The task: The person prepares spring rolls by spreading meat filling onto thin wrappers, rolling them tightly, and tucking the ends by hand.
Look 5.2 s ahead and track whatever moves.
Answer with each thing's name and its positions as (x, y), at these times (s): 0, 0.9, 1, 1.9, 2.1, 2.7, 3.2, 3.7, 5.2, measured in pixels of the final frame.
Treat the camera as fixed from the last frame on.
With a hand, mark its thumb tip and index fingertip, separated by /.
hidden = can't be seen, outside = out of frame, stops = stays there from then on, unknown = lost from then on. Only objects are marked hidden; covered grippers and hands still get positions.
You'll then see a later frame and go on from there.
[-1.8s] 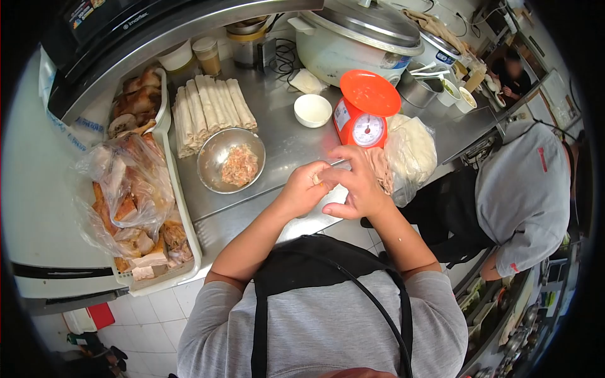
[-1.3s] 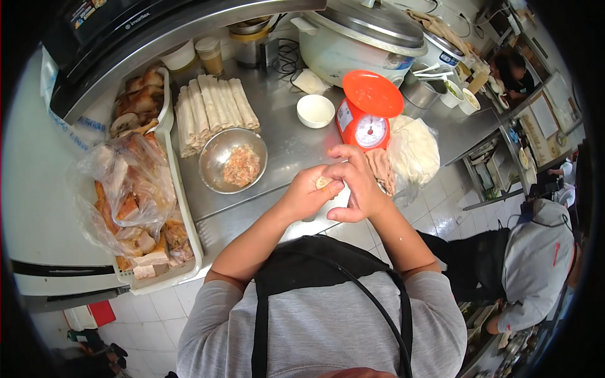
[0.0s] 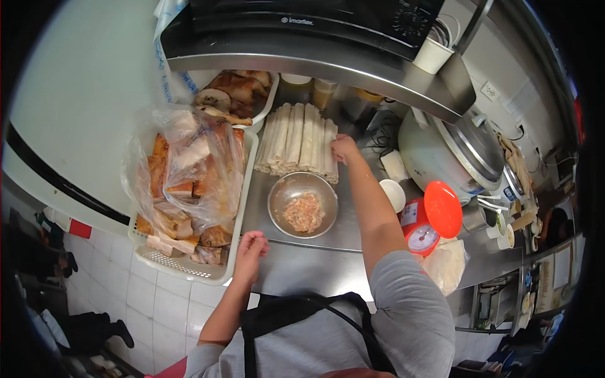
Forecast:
steel mixing bowl: (302, 205) (317, 218) (319, 220) (322, 230) (326, 234) (325, 235) (320, 229) (307, 214) (300, 208)
portion of meat filling: hidden hidden hidden (310, 234) (311, 233) (333, 238) (341, 235) (422, 208) (449, 212)
left hand: (260, 237)/(261, 233) (300, 239)/(293, 221) (299, 241)/(294, 222) (296, 236)/(295, 213) (299, 237)/(301, 213) (296, 232)/(301, 215) (297, 234)/(301, 225) (282, 226)/(282, 216) (422, 292)/(420, 286)
right hand: (328, 144)/(329, 141) (308, 227)/(318, 206) (307, 230)/(317, 213) (324, 235)/(324, 224) (319, 247)/(319, 227) (329, 255)/(332, 246) (344, 219)/(334, 221) (420, 210)/(421, 207) (472, 287)/(474, 284)

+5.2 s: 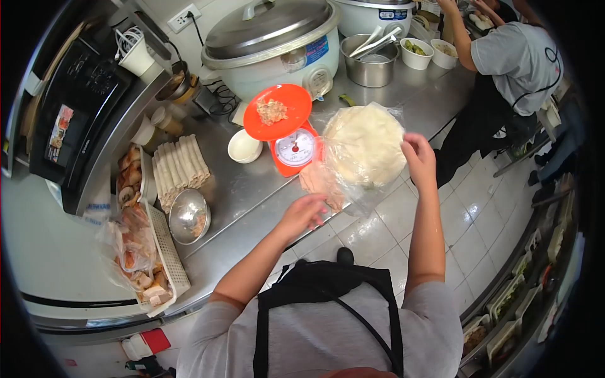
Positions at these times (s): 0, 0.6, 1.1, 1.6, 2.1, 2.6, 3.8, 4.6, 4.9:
thin round wrapper: hidden hidden hidden hidden hidden hidden (368, 144) (231, 223) (195, 221)
left hand: (320, 203)/(323, 195) (361, 203)/(355, 183) (248, 235)/(251, 224) (239, 244)/(243, 236) (248, 241)/(250, 233) (242, 248)/(245, 238) (372, 165)/(370, 157) (222, 187)/(234, 190) (167, 212)/(176, 211)
right hand: (401, 144)/(404, 137) (405, 158)/(406, 152) (265, 120)/(267, 108) (278, 95)/(279, 93) (298, 90)/(298, 92) (168, 203)/(162, 197) (367, 219)/(366, 216) (263, 220)/(255, 188) (232, 201)/(228, 191)

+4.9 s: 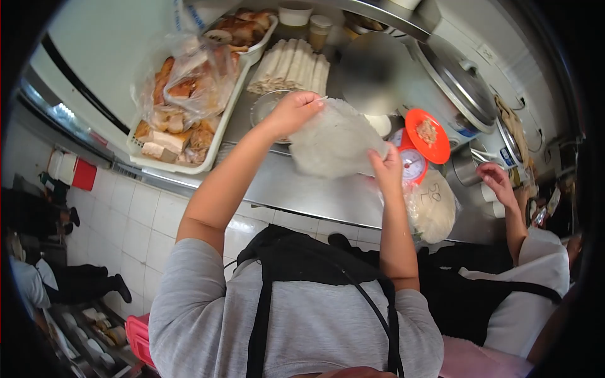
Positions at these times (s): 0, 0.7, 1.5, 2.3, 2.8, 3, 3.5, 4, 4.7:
steel mixing bowl: (271, 113) (271, 113) (271, 113) (271, 113) (271, 113) (286, 117) (269, 119) (266, 112) (266, 112)
thin round wrapper: (336, 139) (315, 181) (314, 189) (326, 172) stops
left hand: (322, 104)/(324, 112) (272, 196)/(276, 195) (293, 180)/(293, 175) (297, 201)/(299, 196) (271, 145)/(272, 143) (276, 132)/(276, 137) (262, 139)/(270, 138) (235, 132)/(247, 134) (239, 136)/(247, 137)
right hand: (367, 156)/(372, 147) (333, 212)/(329, 206) (321, 191)/(329, 186) (342, 209)/(340, 207) (337, 184)/(340, 179) (305, 132)/(308, 123) (280, 131)/(283, 114) (417, 117)/(420, 109) (428, 116)/(435, 122)

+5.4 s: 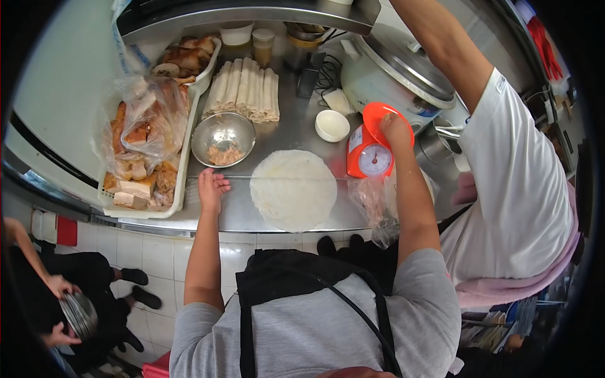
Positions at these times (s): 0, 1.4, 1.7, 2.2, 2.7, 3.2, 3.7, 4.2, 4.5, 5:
portion of meat filling: (389, 123) (291, 191) (290, 190) (295, 188) (297, 189) (294, 189) (299, 188) stops
left hand: (207, 171)/(213, 168) (252, 184)/(249, 177) (287, 197)/(287, 182) (287, 199)/(290, 176) (293, 197)/(294, 182) (287, 194)/(292, 180) (295, 194)/(298, 181) (290, 195)/(292, 179) (299, 191)/(301, 183) (296, 192)/(299, 182)
right hand: (382, 118)/(386, 120) (292, 187)/(292, 173) (290, 190)/(291, 182) (296, 197)/(293, 178) (298, 193)/(297, 181) (298, 193)/(298, 180) (300, 194)/(302, 184) (297, 194)/(299, 180) (302, 194)/(304, 184) (301, 193)/(302, 184)

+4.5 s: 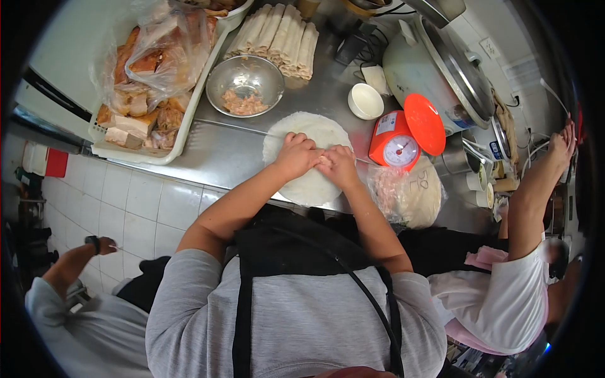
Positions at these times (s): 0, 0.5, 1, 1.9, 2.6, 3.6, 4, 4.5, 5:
portion of meat filling: (320, 157) (319, 158) (332, 161) (319, 159) (321, 159) (299, 152) stops
left hand: (317, 162)/(321, 154) (313, 163)/(319, 152) (326, 167)/(330, 156) (334, 168)/(338, 158) (337, 170)/(339, 162) (296, 163)/(302, 144) (294, 158)/(299, 142) (288, 159)/(293, 142) (288, 157)/(292, 144)
right hand: (318, 166)/(323, 156) (318, 164)/(321, 155) (330, 166)/(335, 157) (339, 169)/(343, 160) (343, 173)/(344, 160) (300, 161)/(303, 147) (296, 160)/(300, 148) stops

